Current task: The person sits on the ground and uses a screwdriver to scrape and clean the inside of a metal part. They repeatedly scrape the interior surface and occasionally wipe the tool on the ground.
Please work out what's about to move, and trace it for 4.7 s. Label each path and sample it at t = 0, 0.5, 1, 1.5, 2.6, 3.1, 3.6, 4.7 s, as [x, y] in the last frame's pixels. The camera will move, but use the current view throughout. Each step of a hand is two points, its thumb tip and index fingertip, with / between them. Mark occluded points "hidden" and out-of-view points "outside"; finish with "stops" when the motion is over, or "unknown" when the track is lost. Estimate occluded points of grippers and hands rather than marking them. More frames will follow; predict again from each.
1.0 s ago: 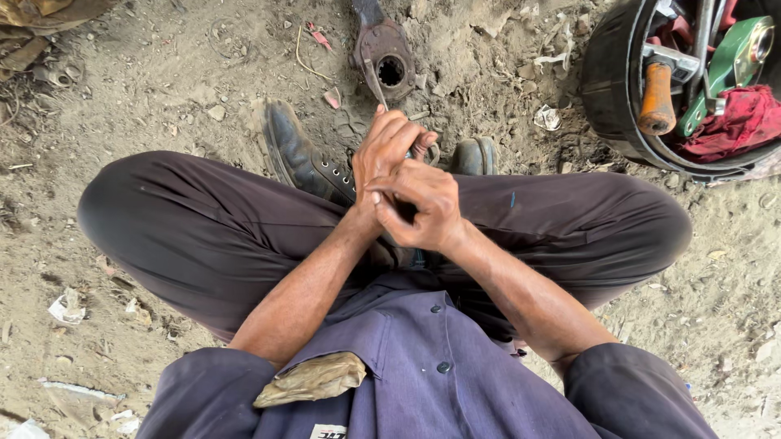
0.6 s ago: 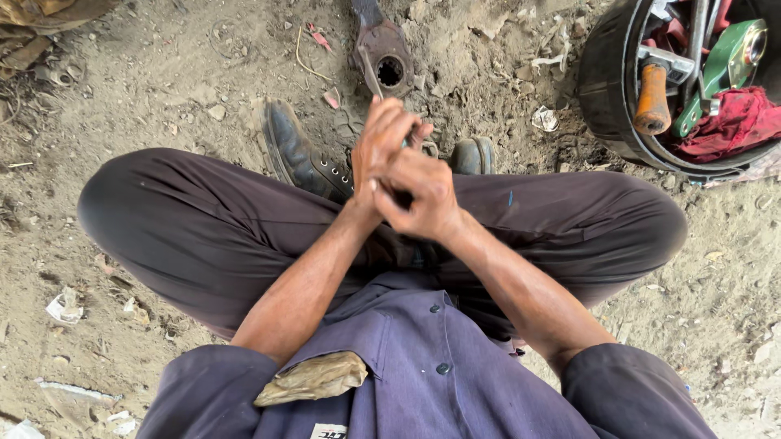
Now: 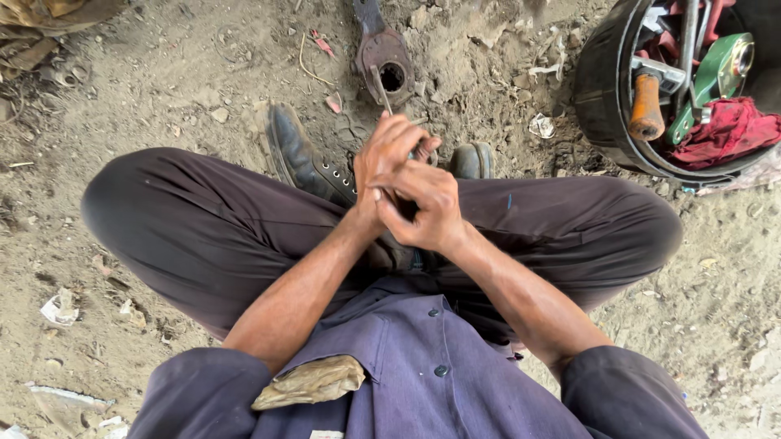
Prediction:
green-handled screwdriver: [384, 101] [386, 89] [395, 96] [393, 80] [392, 83] hidden hidden [409, 68]
left hand: [442, 138]/[422, 142] [440, 134]/[422, 137] [443, 138]/[431, 138] [444, 132]/[428, 127] [435, 131]/[426, 123] [422, 121]/[416, 104] [364, 102]/[358, 84] [423, 106]/[408, 97]
right hand: [383, 188]/[374, 176] [382, 182]/[376, 169] [384, 182]/[377, 170] [385, 169]/[379, 156] [381, 163]/[376, 152] [363, 156]/[359, 137] [325, 135]/[337, 131] [350, 145]/[341, 127]

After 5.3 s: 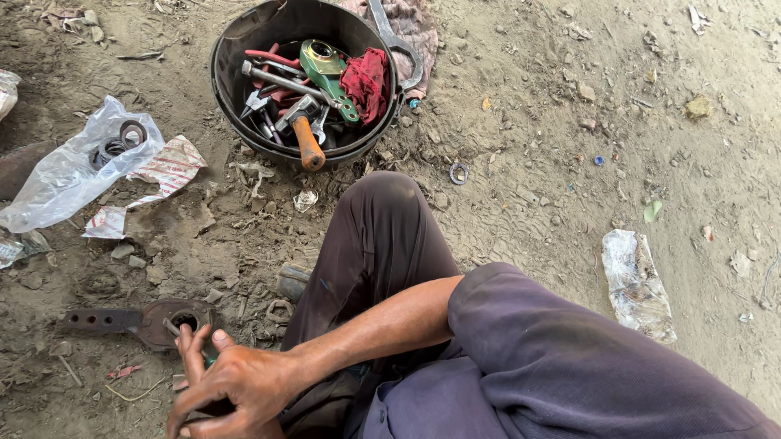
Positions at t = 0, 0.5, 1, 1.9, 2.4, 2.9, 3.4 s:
green-handled screwdriver: [174, 330] [167, 327] [170, 328] [179, 335] [181, 338] [178, 342] [180, 345]
left hand: [201, 346]/[181, 353] [206, 341]/[178, 344] [213, 338]/[175, 338] [247, 321]/[213, 320] [245, 324]/[228, 328] [245, 330]/[227, 339] [239, 327]/[227, 341]
right hand: [201, 430]/[178, 428] [195, 420]/[180, 420] [193, 410]/[178, 409] [213, 380]/[199, 386] [215, 373]/[204, 378] stops

